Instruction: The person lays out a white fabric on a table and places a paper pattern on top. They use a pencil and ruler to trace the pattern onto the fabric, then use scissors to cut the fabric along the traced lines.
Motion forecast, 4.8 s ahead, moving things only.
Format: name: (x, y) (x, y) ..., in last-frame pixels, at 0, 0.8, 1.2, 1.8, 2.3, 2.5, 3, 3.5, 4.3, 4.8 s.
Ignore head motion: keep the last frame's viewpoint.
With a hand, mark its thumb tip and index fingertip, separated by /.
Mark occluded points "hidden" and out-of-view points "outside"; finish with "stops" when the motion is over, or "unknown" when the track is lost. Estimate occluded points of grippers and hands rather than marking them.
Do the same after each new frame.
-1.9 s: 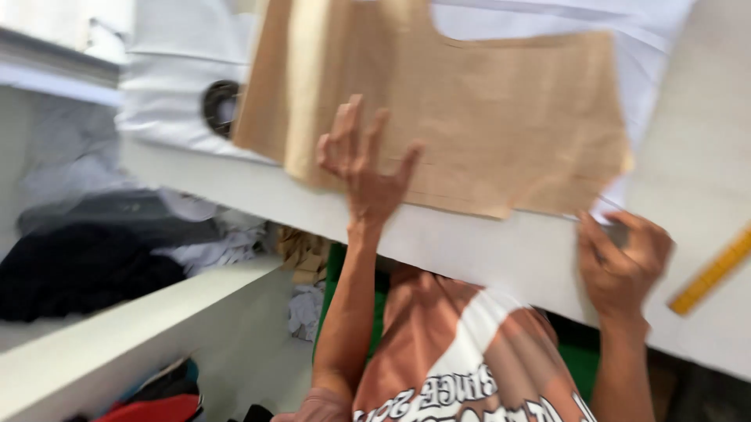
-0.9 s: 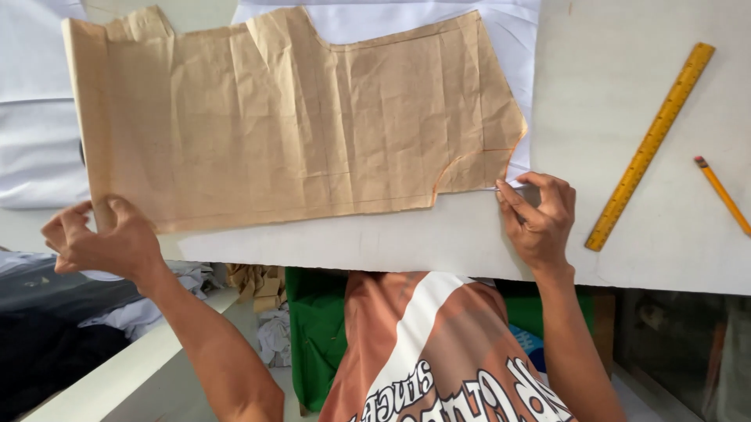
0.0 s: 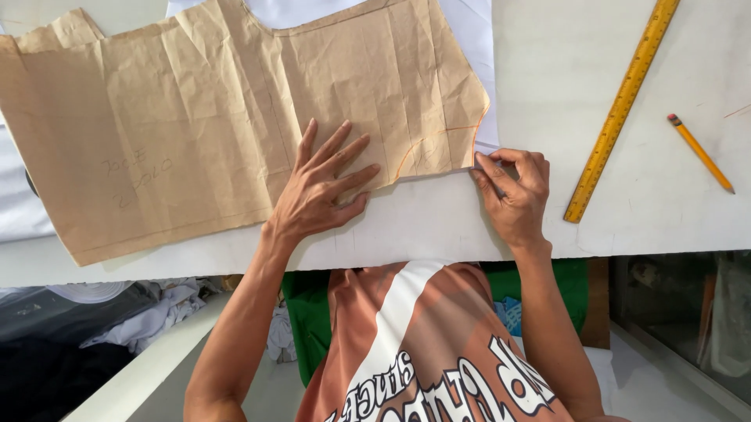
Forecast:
left hand: (368, 192)/(381, 174) (370, 198)/(383, 180) (370, 198)/(381, 179) (370, 198)/(382, 179) (373, 201)/(379, 181) (379, 201)/(379, 181) (385, 174)/(374, 173) (451, 157)/(463, 121) (450, 159)/(462, 120) (437, 157)/(449, 117)
right hand: (476, 165)/(475, 152) (483, 172)/(469, 161) (475, 179)/(464, 167) (475, 180)/(462, 166) (475, 181)/(461, 171) (474, 181)/(460, 171) (473, 182)/(459, 170) (480, 179)/(463, 172) (467, 182)/(464, 171) (469, 182)/(465, 172)

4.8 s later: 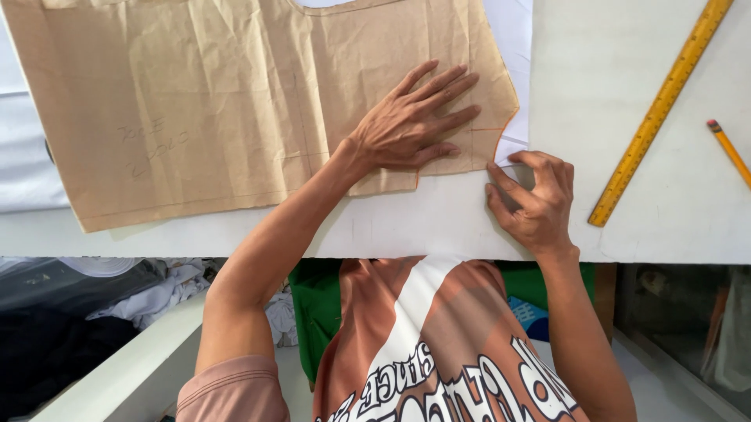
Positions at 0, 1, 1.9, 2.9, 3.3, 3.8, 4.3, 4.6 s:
brown paper pattern: (276, 103) (260, 108) (260, 105) (269, 109) stops
black ring weight: hidden hidden hidden outside outside outside (358, 134) (336, 118)
left hand: (463, 150)/(478, 108) (454, 149)/(467, 91) (455, 150)/(458, 82) (373, 146)/(356, 85) (366, 140)/(349, 85) (334, 138)/(340, 41) (326, 71)/(336, 7) (349, 63)/(344, 2)
right hand: (492, 178)/(489, 167) (490, 177)/(487, 166) (457, 142)/(455, 117) outside outside outside (385, 171)/(381, 166) (366, 152)/(363, 157)

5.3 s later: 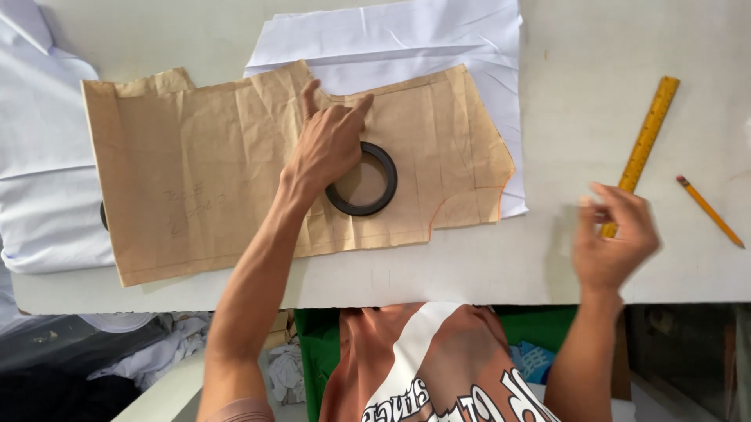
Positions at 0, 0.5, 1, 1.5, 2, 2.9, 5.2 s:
yellow pencil: (711, 212) (711, 212) (711, 212) (711, 212) (711, 212) hidden (639, 215)
left hand: (345, 136)/(371, 99) (462, 217)/(458, 191) (465, 207)/(470, 177) (471, 213)/(469, 173) (513, 213)/(514, 179) (430, 263)/(434, 296) (330, 246)/(322, 275)
right hand: (585, 197)/(587, 188) (576, 235)/(578, 227) (498, 235)/(503, 215) (497, 239)/(495, 222) (678, 205)/(676, 192) outside (606, 209)/(648, 217)

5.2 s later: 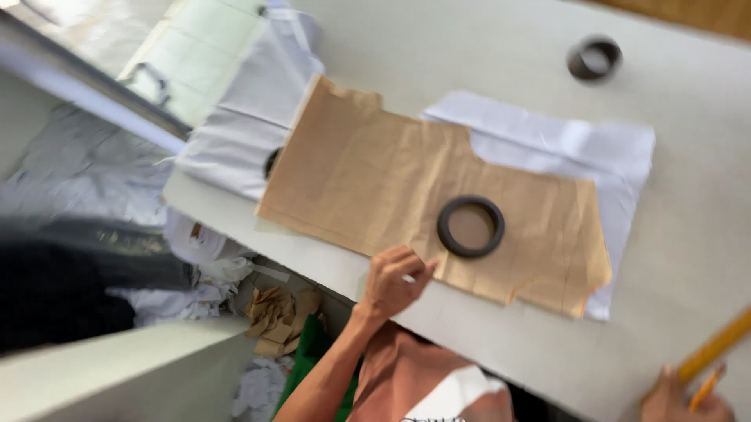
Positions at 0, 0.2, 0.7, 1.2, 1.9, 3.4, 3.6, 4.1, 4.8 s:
brown paper pattern: (428, 203) (428, 203) (428, 203) (428, 203) (428, 203) (432, 195) (435, 194) (439, 191) (424, 196)
yellow ruler: (722, 341) (700, 334) (520, 242) (504, 241) (505, 233) stops
yellow pencil: (705, 390) (694, 399) (518, 304) (502, 287) (632, 376) hidden (614, 288) (615, 262) (617, 225)
left hand: (434, 259)/(416, 279) (425, 251)/(407, 270) (497, 228)/(500, 214) (505, 261)/(522, 221) (502, 264)/(524, 208) (509, 262)/(529, 207) (515, 262)/(528, 207) (514, 262)/(527, 206) (507, 265)/(525, 207)
right hand: (669, 369)/(715, 396) (655, 383)/(676, 398) (504, 300)/(518, 299) (475, 297)/(502, 289) (624, 373)/(603, 366) (599, 292)/(582, 280) (605, 290)/(586, 292) (598, 249)/(620, 268) (585, 212)/(570, 213)

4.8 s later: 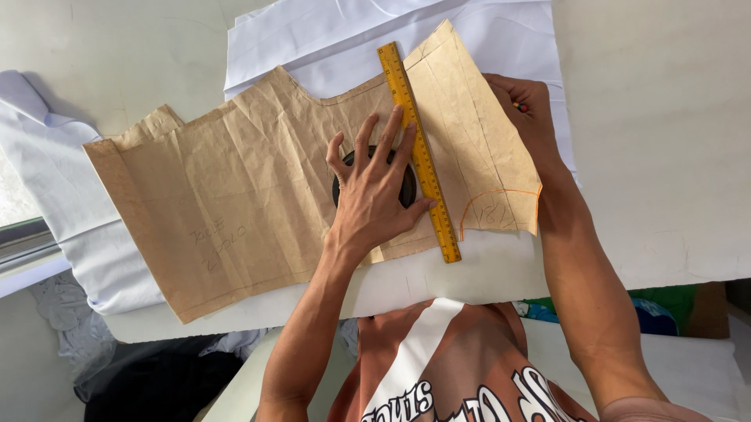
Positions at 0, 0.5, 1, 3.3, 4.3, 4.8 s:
yellow ruler: (420, 154) (419, 152) (418, 149) (422, 155) (473, 205) (718, 194)
yellow pencil: (519, 107) (523, 119) (530, 173) hidden (553, 265) outside
left hand: (437, 202)/(412, 127) (432, 203)/(411, 129) (432, 204)/(410, 129) (429, 191)/(408, 126) (424, 219)/(419, 197) (485, 203)/(490, 188)
right hand: (482, 89)/(462, 108) (484, 107)/(460, 118) (511, 165)/(525, 183) unknown

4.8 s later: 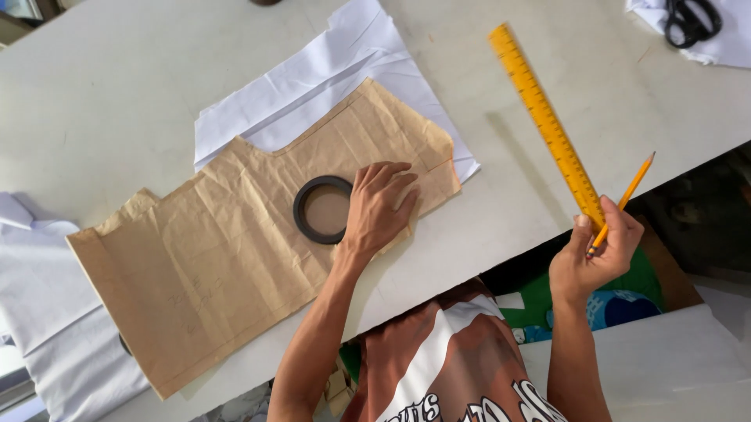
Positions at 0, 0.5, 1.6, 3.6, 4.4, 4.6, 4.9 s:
yellow ruler: (549, 131) (542, 103) (544, 109) stops
yellow pencil: (622, 204) (597, 143) outside hidden hidden hidden hidden
black-handled tailor's scissors: (683, 12) (683, 12) (683, 12) (717, 94) (523, 267) (516, 268) (513, 265)
left hand: (414, 192)/(413, 179) (446, 174)/(441, 148) (454, 164)/(452, 144) (456, 173)/(458, 138) (448, 175)/(453, 137) (449, 174)/(452, 138) (446, 169)/(452, 138)
right hand: (585, 213)/(604, 196) (571, 166)/(583, 142) outside (750, 154)/(716, 120) (537, 321)/(535, 276) (530, 317)/(528, 276) (525, 315)/(524, 274)

